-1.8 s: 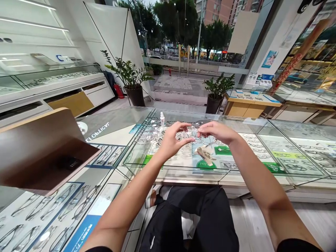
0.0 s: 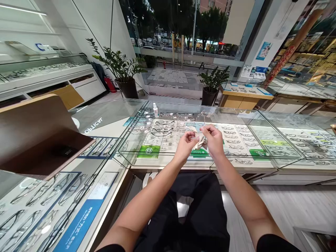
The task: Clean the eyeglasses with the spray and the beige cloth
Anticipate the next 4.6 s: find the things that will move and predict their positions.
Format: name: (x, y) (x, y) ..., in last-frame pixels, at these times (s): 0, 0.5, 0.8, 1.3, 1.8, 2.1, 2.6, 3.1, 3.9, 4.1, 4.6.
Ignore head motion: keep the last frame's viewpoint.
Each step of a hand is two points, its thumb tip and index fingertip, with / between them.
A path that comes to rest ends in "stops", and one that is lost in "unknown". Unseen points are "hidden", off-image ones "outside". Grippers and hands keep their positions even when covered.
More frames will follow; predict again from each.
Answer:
clear thin-rimmed eyeglasses: (201, 130) (198, 136) (202, 135) (208, 121) (191, 121) (187, 115) (186, 54) (181, 70) (182, 72) stops
beige cleaning cloth: (200, 141) (194, 145) (194, 144) (200, 143) stops
left hand: (200, 137)/(196, 136) (199, 138)/(200, 145) (195, 137)/(196, 143) (202, 139)/(200, 139) (193, 129)/(191, 108) (187, 121)/(186, 108) (177, 64)/(167, 38) (177, 77)/(164, 59) (178, 76)/(170, 66) stops
right hand: (202, 127)/(202, 132) (197, 132)/(198, 138) (203, 128)/(202, 132) (210, 120)/(210, 123) (200, 121)/(202, 126) (190, 114)/(193, 119) (192, 72)/(213, 44) (188, 80)/(196, 64) (189, 80)/(196, 70) (188, 80)/(195, 71) (188, 81)/(195, 68)

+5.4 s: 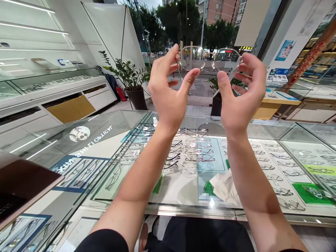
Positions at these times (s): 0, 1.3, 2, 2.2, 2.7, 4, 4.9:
clear thin-rimmed eyeglasses: (209, 58) (210, 58) (203, 73) (200, 76) (200, 75) (203, 74) (202, 92)
left hand: (199, 73)/(182, 44) (193, 75)/(176, 42) (195, 79)/(181, 66) (194, 79)/(181, 65) (195, 80)/(181, 66) (197, 80)/(184, 56) (202, 99)/(200, 70)
right hand: (223, 77)/(248, 39) (223, 77)/(246, 46) (214, 84)/(225, 71) (212, 85)/(222, 76) (214, 84)/(225, 72) (229, 77)/(224, 71) (209, 99)/(209, 101)

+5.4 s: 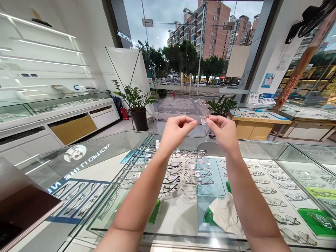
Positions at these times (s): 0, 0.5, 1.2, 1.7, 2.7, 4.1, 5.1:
clear thin-rimmed eyeglasses: (203, 115) (193, 121) (175, 153) hidden hidden hidden hidden
dark thin-rimmed eyeglasses: hidden hidden hidden (178, 153) (190, 141) (201, 153) (192, 148)
left hand: (198, 121)/(195, 124) (191, 127)/(191, 129) (170, 157)/(172, 158) (173, 156)/(174, 157) (187, 142)/(187, 144) (200, 156)/(197, 158) (196, 151)/(191, 153)
right hand: (205, 121)/(204, 121) (200, 129)/(200, 131) (207, 121)/(223, 140) (207, 120)/(219, 143) (207, 126)/(226, 150) (209, 151)/(213, 147) (207, 154)/(207, 149)

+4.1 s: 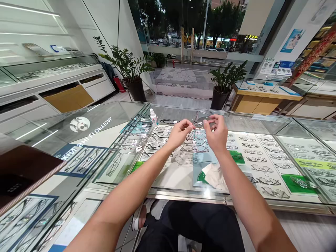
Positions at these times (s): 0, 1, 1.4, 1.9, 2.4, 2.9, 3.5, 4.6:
dark thin-rimmed eyeglasses: (196, 123) (186, 118) (194, 123) (203, 121) (203, 122) (205, 119) (197, 123) (204, 118)
small white spray bottle: (153, 117) (153, 117) (153, 117) (152, 116) (155, 117) (174, 110) (180, 126) (189, 129)
left hand: (195, 126)/(192, 129) (190, 120)/(186, 122) (194, 126)/(193, 128) (157, 114)/(148, 106) (157, 118)/(154, 116) (175, 111)/(174, 106) (181, 115)/(186, 127) (195, 127)/(191, 134)
right hand: (205, 121)/(210, 117) (203, 125)/(203, 120) (192, 130)/(191, 126) (201, 125)/(198, 125) (201, 125)/(197, 126) (202, 124)/(199, 126) (196, 127)/(194, 132) (205, 122)/(203, 124)

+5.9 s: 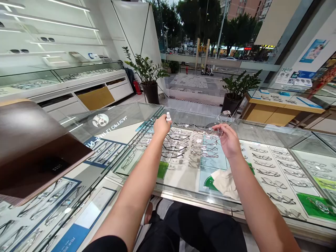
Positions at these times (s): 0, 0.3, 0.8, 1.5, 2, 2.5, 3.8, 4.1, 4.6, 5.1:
dark thin-rimmed eyeglasses: (222, 123) (222, 123) (230, 121) (236, 120) (235, 122) (224, 120) (209, 127) (204, 127) (202, 132) (203, 131)
beige cleaning cloth: (225, 183) (225, 183) (225, 183) (232, 172) (215, 144) (205, 127) (203, 124) (203, 126) (199, 131) (202, 131)
left hand: (170, 122)/(169, 120) (170, 122)/(168, 120) (190, 118)/(188, 117) (224, 157)/(224, 160) (212, 133)/(210, 134) (201, 123)/(202, 121) (199, 118)/(202, 117) (204, 125)/(201, 122) (205, 123)/(200, 130) (205, 122)/(202, 128)
right hand: (221, 126)/(218, 128) (221, 126)/(218, 128) (230, 121)/(226, 125) (237, 119)/(232, 123) (236, 121)/(233, 123) (226, 125)/(223, 128) (211, 132)/(209, 136) (208, 134)/(206, 138) (204, 138)/(202, 143) (205, 136)/(202, 140)

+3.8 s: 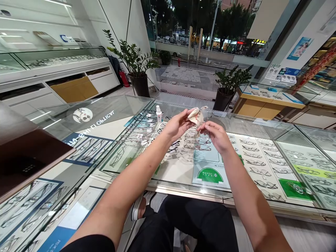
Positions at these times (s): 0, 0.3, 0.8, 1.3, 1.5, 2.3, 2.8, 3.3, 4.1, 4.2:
dark thin-rimmed eyeglasses: (202, 120) (197, 121) (195, 126) (196, 125) (197, 125) (195, 130) (194, 127) (197, 127) stops
beige cleaning cloth: (196, 118) (196, 120) (192, 125) (195, 125) (195, 125) (196, 123) stops
left hand: (192, 112)/(195, 111) (197, 119)/(194, 116) (198, 116)/(193, 124) (197, 116)/(195, 122) (200, 120)/(198, 126) (197, 116)/(197, 125) (201, 121)/(198, 122) (201, 124)/(200, 121) (201, 123)/(199, 120) (200, 120)/(199, 121)
right hand: (204, 125)/(202, 130) (201, 127)/(199, 132) (197, 132)/(195, 137) (198, 130)/(195, 134) (198, 129)/(196, 134) (195, 131)/(191, 135) (198, 131)/(194, 133) stops

